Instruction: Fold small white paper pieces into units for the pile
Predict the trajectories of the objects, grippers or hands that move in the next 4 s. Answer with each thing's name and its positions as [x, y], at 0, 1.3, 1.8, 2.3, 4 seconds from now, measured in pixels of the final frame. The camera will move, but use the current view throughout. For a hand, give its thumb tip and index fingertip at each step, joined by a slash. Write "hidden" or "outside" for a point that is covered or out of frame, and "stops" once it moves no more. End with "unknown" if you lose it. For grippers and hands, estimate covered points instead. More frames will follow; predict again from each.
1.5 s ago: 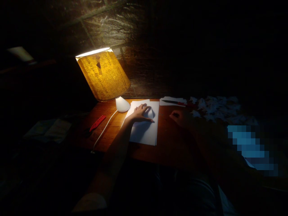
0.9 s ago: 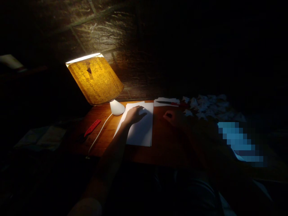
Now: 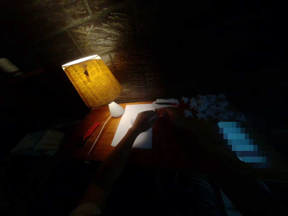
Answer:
white paper sheet: [144, 121] [166, 119] [170, 117] [163, 116] [160, 120]
left hand: [158, 117]/[158, 118] [152, 112]/[153, 114] [152, 114]/[153, 115] [145, 105]/[142, 105] [153, 109]/[152, 113]
right hand: [160, 112]/[158, 111] [170, 110]/[171, 105] [175, 110]/[175, 107] [170, 110]/[170, 108] [164, 108]/[168, 114]

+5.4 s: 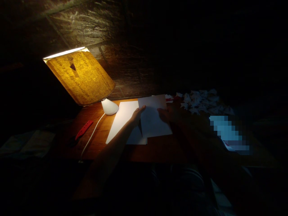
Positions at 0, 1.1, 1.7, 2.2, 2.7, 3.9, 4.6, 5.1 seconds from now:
white paper sheet: [154, 116] [154, 116] [154, 116] [154, 115] [158, 111] [155, 126] [159, 127] [162, 131]
right hand: [156, 109]/[161, 114] [157, 109]/[163, 115] [156, 109]/[163, 114] [157, 110]/[163, 113] [164, 104]/[167, 103] [157, 106]/[158, 105] [158, 106]/[162, 108] [157, 104]/[162, 111]

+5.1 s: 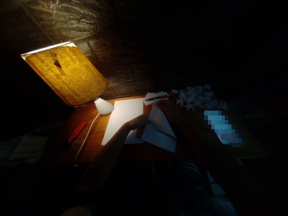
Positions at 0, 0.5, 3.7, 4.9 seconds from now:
white paper sheet: [158, 129] [159, 130] [158, 130] [157, 118]
right hand: [153, 102]/[157, 109] [153, 104]/[158, 108] [160, 94]/[164, 103] [153, 113]/[155, 111]

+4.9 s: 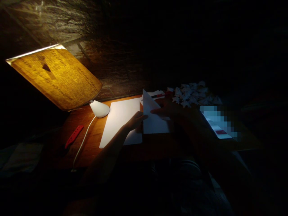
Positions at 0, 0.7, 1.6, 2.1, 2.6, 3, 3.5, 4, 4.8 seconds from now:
white paper sheet: [154, 118] [149, 126] [149, 127] [148, 129] [148, 130] [148, 131] [149, 131] [149, 129] [149, 125]
left hand: [149, 117]/[147, 120] [139, 102]/[140, 110] [136, 101]/[137, 112] [134, 100]/[134, 112] [133, 99]/[136, 110] [132, 100]/[138, 109] [128, 99]/[136, 108] [136, 102]/[135, 113] [143, 105]/[138, 114]
right hand: [150, 113]/[151, 111] [144, 123]/[146, 121] [144, 124]/[145, 122] [143, 126]/[144, 124] [143, 127]/[144, 125] [144, 127]/[144, 125] [144, 126]/[144, 124] [144, 125]/[144, 123] [145, 122]/[144, 118]

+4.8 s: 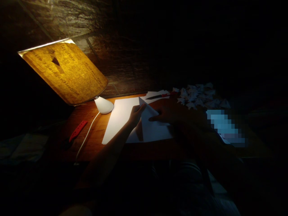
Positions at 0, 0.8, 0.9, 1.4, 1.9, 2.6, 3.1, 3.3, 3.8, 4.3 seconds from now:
white paper sheet: [153, 124] [154, 124] [154, 124] [153, 123] [153, 123] [151, 120] [149, 118] [149, 117] [147, 115] [145, 114]
left hand: [148, 104]/[142, 113] [151, 105]/[146, 114] [150, 105]/[145, 114] [150, 104]/[144, 115] [150, 104]/[144, 115] [147, 102]/[142, 111] [142, 100]/[139, 110] [141, 99]/[139, 109] [137, 98]/[135, 107] [135, 98]/[133, 106]
right hand: [148, 121]/[147, 118] [148, 112]/[150, 115] [148, 111]/[151, 114] [148, 111]/[152, 114] [147, 111]/[152, 114] [149, 108]/[157, 114] [150, 108]/[155, 113] [150, 107]/[154, 112] [151, 107]/[154, 110] [151, 107]/[161, 113]

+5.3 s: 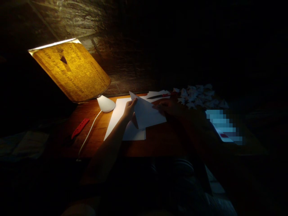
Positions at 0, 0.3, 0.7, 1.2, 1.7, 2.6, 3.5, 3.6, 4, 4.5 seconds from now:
white paper sheet: [147, 113] [151, 116] [150, 107] [150, 105] [151, 103] [134, 121] stops
right hand: [153, 107]/[159, 111] [152, 110]/[157, 112] [156, 106]/[157, 106] [160, 106]/[159, 104] [161, 104]/[160, 103] [145, 119]/[145, 119] [143, 126]/[144, 122] [144, 132]/[143, 123] [148, 127]/[144, 129] [144, 124]/[143, 125]

